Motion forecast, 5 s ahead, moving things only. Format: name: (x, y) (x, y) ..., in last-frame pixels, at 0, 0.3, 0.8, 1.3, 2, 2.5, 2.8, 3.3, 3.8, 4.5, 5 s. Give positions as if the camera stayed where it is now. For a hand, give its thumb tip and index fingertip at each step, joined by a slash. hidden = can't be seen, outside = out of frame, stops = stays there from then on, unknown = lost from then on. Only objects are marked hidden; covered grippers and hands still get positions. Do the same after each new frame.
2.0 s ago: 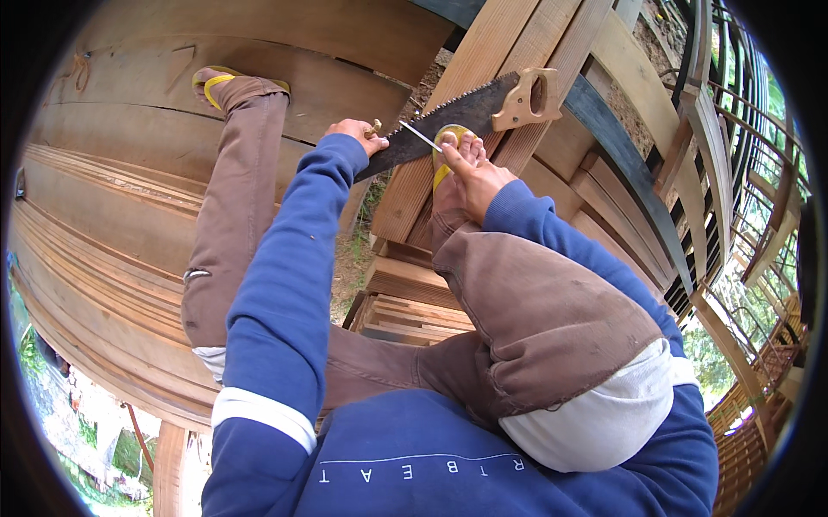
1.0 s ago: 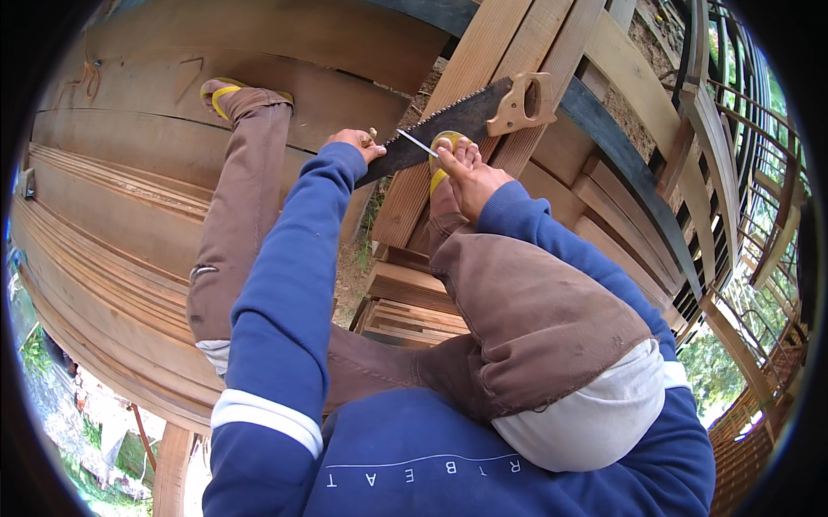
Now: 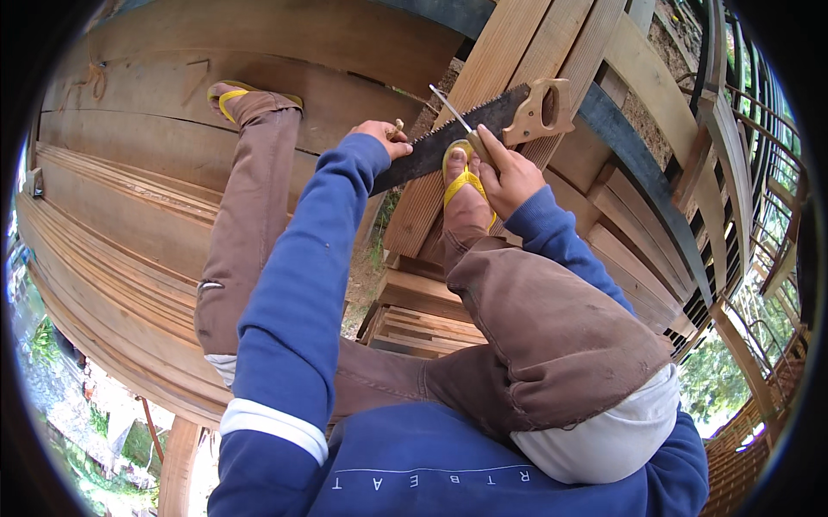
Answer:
metal file with wooden handle: (463, 123) (457, 140) (449, 159) (440, 150) (453, 111) (457, 155) (454, 156) (444, 149) (424, 134) (462, 160) (459, 161)
left hand: (406, 150)/(398, 143) (409, 145)/(403, 143) (398, 154)/(384, 154) (402, 151)/(388, 154) (413, 145)/(403, 142) (404, 144)/(392, 144) (402, 154)/(389, 155) (404, 153)/(389, 155) (405, 154)/(390, 155) (412, 150)/(396, 149) (414, 149)/(400, 151)
right hand: (482, 161)/(481, 125) (489, 183)/(479, 150) (486, 196)/(467, 168) (472, 182)/(455, 153) (474, 151)/(467, 118) (489, 189)/(475, 162) (488, 192)/(471, 163) (475, 184)/(461, 153) (450, 166)/(438, 135) (490, 197)/(477, 170) (489, 199)/(474, 171)

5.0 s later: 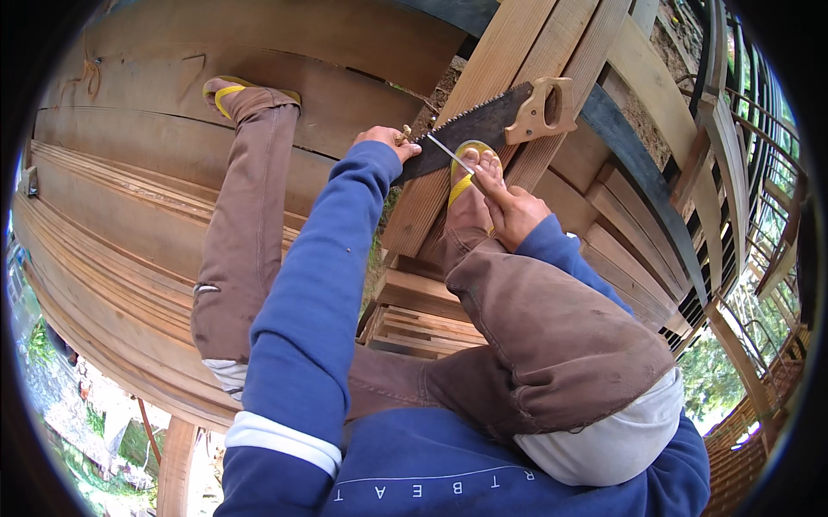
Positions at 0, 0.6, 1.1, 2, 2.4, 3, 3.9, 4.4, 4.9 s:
hand saw with wooden handle: (468, 125) (469, 127) (468, 128) (473, 123) (459, 127) (448, 136) (441, 145) (443, 142) (450, 136)
metal file with wooden handle: (461, 162) (461, 160) (460, 162) (431, 132) (469, 118) (492, 89) (483, 132) (441, 157) (438, 157)
small tan stick-shaped tool: (405, 132) (408, 132) (407, 132) (403, 128) (388, 131) (384, 140) (384, 138) (389, 130) (392, 126)
left hand: (415, 148)/(399, 149) (419, 148)/(402, 151) (419, 151)/(403, 149) (416, 148)/(401, 148) (401, 147)/(385, 150) (396, 158)/(379, 153) (393, 151)/(377, 143) (402, 141)/(374, 135) (404, 138)/(377, 133)
right hand: (490, 200)/(476, 172) (490, 202)/(476, 170) (488, 204)/(476, 171) (455, 165)/(445, 131) (489, 158)/(486, 123) (517, 135)/(525, 114) (507, 167)/(513, 146) (476, 201)/(459, 163) (466, 201)/(452, 163)

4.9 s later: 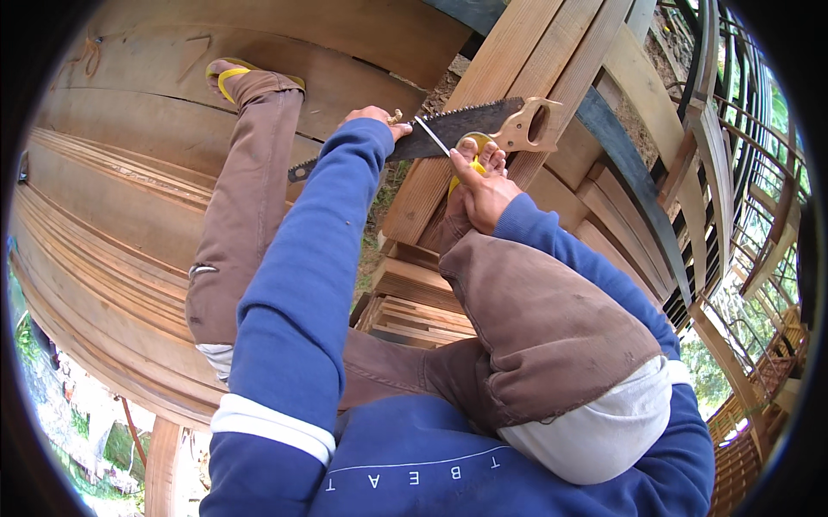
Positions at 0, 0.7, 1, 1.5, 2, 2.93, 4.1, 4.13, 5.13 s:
metal file with wooden handle: (442, 147) (425, 126) (440, 83) (441, 147) (437, 144) (418, 124) (433, 139) (433, 137) (448, 146)
right hand: (469, 191)/(455, 153) (442, 167)/(437, 134) (450, 135)/(452, 96) (466, 186)/(455, 150) (457, 187)/(448, 153) (441, 162)/(432, 132) (451, 168)/(439, 141) (449, 163)/(439, 136) (470, 187)/(461, 152)

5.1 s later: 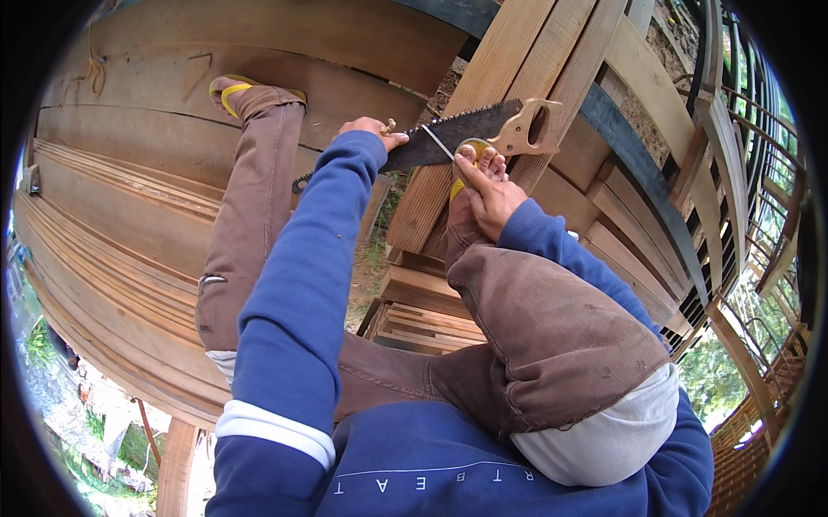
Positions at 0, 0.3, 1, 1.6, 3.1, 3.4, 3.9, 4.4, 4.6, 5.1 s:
hand saw with wooden handle: (453, 133) (453, 133) (435, 141) (450, 133) (448, 133) (450, 131) (450, 132) (461, 125) (452, 129) (450, 132)
metal file with wooden handle: (448, 153) (445, 151) (431, 87) (448, 152) (441, 150) (434, 143) (440, 143) (422, 118) (442, 137) (442, 147)
right hand: (471, 193)/(462, 158) (470, 189)/(460, 155) (443, 135)/(442, 101) (471, 192)/(462, 158) (467, 188)/(457, 156) (458, 179)/(447, 150) (463, 181)/(453, 148) (445, 152)/(438, 125) (461, 171)/(452, 140) (464, 181)/(455, 152)

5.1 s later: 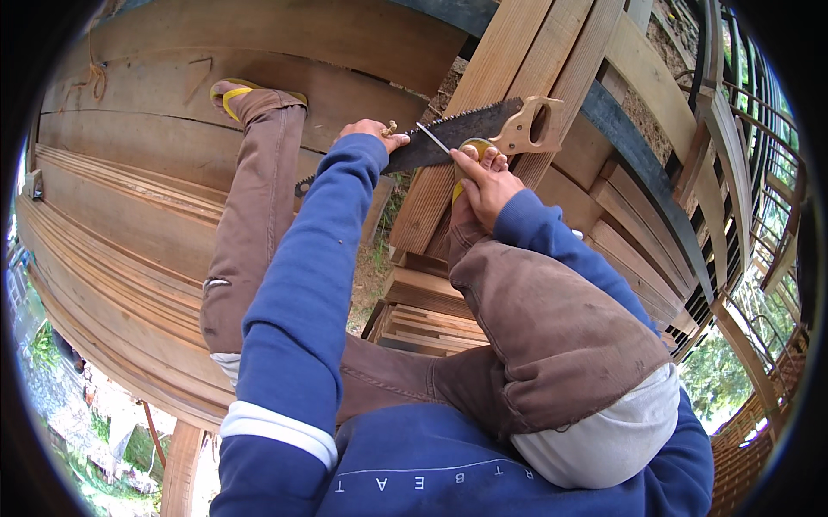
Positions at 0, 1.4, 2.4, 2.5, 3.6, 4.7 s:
hand saw with wooden handle: (452, 132) (429, 142) (450, 136) (450, 135) (450, 134) (440, 138)
metal file with wooden handle: (444, 147) (419, 102) (461, 148) (457, 152) (453, 140) (434, 97)
right hand: (467, 181)/(457, 152) (440, 138)/(435, 107) (487, 188)/(482, 152) (485, 190)/(475, 154) (474, 176)/(466, 141) (458, 138)/(457, 105)

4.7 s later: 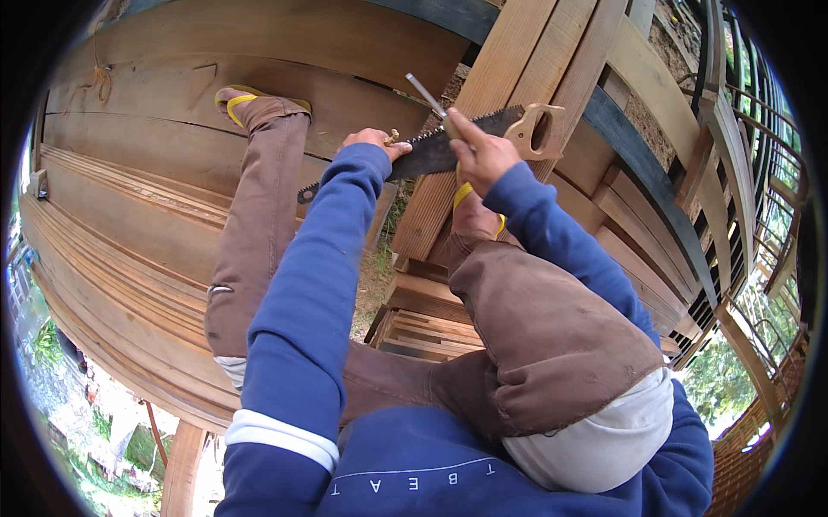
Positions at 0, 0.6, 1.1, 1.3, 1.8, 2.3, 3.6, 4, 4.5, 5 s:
hand saw with wooden handle: (442, 146) (450, 147) (474, 124) (471, 101) (498, 100) (625, 465) (590, 476) stops
metal file with wooden handle: (436, 106) (519, 123) (554, 118) (577, 134) (656, 291) (667, 456) (539, 481) (537, 482) (524, 494) (527, 498)
small tan stick-shaped tool: (392, 136) (353, 155) (365, 145) (353, 131) (364, 272) (406, 499) (458, 489) (454, 487) (461, 489) (460, 482)
left hand: (407, 146)/(382, 146) (366, 174)/(351, 166) (382, 159)/(372, 161) (375, 140)/(365, 141) (349, 197)/(337, 186) (437, 497)/(425, 492) (468, 486)/(453, 484) (463, 485)/(448, 482) (473, 487)/(457, 485) (475, 484)/(465, 476)
right hand: (460, 147)/(459, 114) (526, 165)/(536, 150) (551, 143)/(561, 121) (568, 182)/(581, 165) (630, 309)/(642, 294) (610, 475)/(641, 464) (563, 500)/(558, 508) (559, 499)/(554, 509) (547, 509)/outside (550, 511)/outside

